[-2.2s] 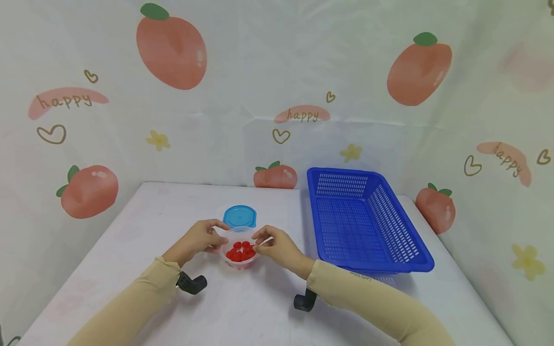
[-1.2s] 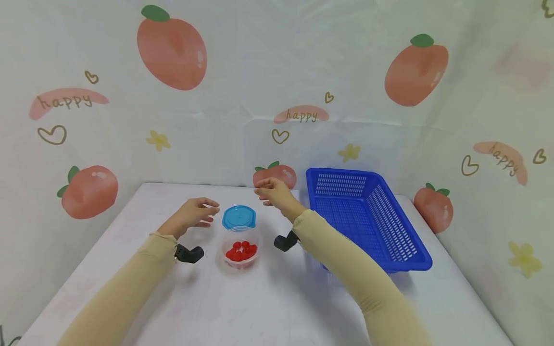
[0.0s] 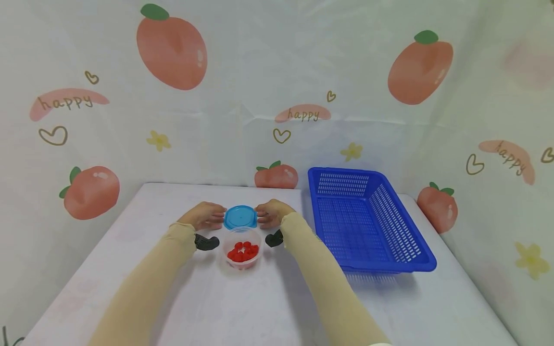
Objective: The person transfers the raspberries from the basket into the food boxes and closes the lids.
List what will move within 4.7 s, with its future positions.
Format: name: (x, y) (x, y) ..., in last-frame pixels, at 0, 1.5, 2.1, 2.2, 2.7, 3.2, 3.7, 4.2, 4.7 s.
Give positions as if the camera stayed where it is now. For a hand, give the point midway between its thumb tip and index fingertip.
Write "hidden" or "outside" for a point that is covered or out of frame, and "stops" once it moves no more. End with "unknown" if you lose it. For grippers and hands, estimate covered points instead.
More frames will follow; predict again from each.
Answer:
round translucent blue lid: (241, 217) (240, 219) (240, 217) (240, 214) (239, 200) (241, 203) (240, 210) (239, 221) (238, 226)
left hand: (220, 210) (219, 210) (220, 214) (221, 213) (221, 199) (220, 198) (218, 207) (217, 219) (217, 225)
right hand: (255, 210) (255, 210) (254, 209) (252, 208) (251, 195) (255, 200) (255, 216) (254, 228) (254, 228)

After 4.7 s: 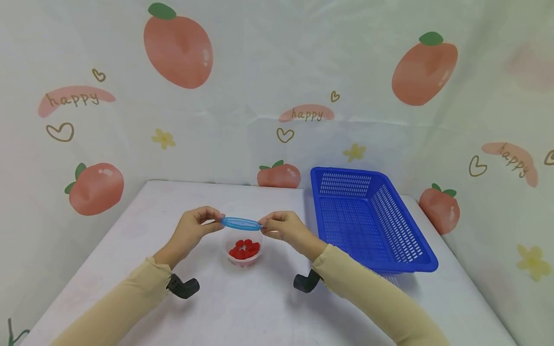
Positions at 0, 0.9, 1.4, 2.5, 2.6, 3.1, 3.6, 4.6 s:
round translucent blue lid: (241, 224) (243, 233) (243, 238) stops
left hand: (220, 223) (220, 231) (223, 236) stops
right hand: (257, 226) (258, 234) (258, 237) stops

